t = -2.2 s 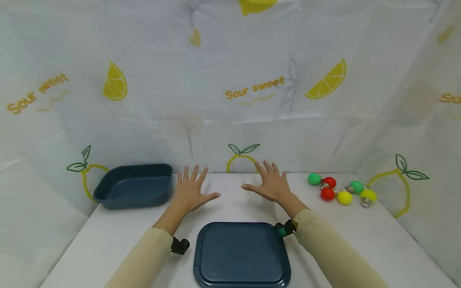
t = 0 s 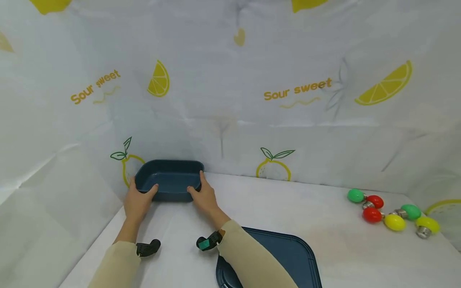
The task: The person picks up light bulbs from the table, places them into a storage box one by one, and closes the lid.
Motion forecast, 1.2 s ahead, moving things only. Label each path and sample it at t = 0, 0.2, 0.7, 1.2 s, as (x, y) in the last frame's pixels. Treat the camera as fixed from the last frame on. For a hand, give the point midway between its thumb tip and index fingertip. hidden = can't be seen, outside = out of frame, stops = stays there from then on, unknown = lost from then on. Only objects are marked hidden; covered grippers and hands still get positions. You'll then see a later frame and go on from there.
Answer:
dark blue storage box: (169, 180) (173, 181) (191, 185) (216, 187)
left hand: (148, 181) (152, 183) (168, 185) (196, 187)
right hand: (200, 178) (205, 179) (222, 184) (247, 187)

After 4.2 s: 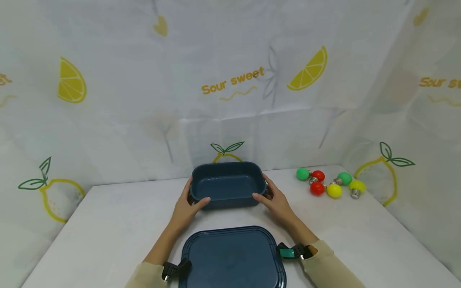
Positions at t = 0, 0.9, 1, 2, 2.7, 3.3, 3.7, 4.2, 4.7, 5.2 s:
red light bulb: (318, 188) (318, 188) (318, 188) (318, 188) (306, 189) (304, 188) (301, 188) (298, 190) (300, 187) (301, 180)
right hand: (264, 184) (265, 183) (266, 182) (317, 172) (312, 179) (304, 183) (303, 186) (300, 188) (302, 184) (302, 177)

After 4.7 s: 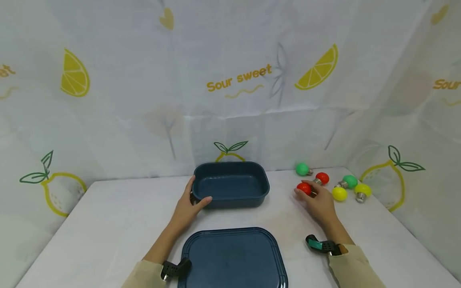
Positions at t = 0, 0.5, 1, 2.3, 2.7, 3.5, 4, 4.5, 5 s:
red light bulb: (304, 189) (306, 182) (292, 169) (260, 160) (258, 162) (260, 162) (257, 163) (253, 164) (251, 166)
right hand: (306, 186) (306, 179) (294, 167) (260, 158) (261, 158) (259, 164) (257, 168) (256, 170) (254, 173)

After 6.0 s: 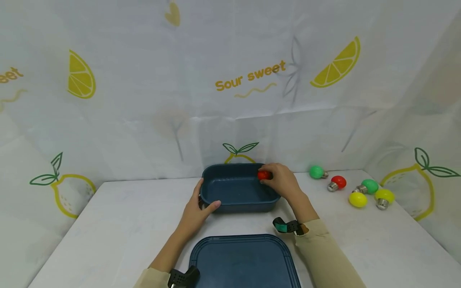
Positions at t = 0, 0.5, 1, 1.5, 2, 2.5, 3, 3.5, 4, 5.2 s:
red light bulb: (264, 175) (263, 175) (263, 176) (254, 192) stops
red light bulb: (337, 183) (337, 183) (337, 183) (337, 183) (337, 183) (337, 183) (337, 183) (337, 183) (334, 180) (323, 184)
right hand: (266, 177) (265, 178) (265, 178) (269, 173) (290, 164) (311, 162) (325, 167) (331, 173) (334, 174) (322, 181)

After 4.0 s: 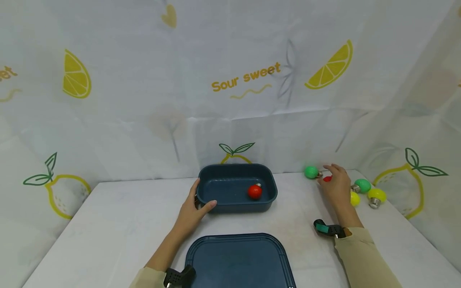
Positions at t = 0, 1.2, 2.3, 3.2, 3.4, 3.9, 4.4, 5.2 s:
red light bulb: (328, 179) (317, 183) (308, 177) (294, 169) (287, 167) (266, 160) (255, 166) (251, 175)
right hand: (328, 173) (316, 180) (308, 178) (295, 169) (288, 166) (267, 159) (257, 166) (253, 177)

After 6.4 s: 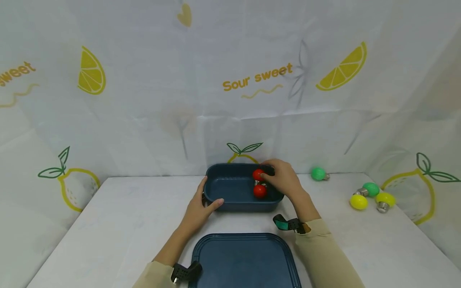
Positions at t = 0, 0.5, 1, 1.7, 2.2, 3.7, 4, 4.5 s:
green light bulb: (319, 174) (319, 174) (319, 174) (319, 174) (319, 173) (313, 181) (310, 184) (302, 175)
right hand: (267, 170) (290, 158) (312, 157) (323, 169) (324, 173) (317, 179) (316, 181) (309, 168)

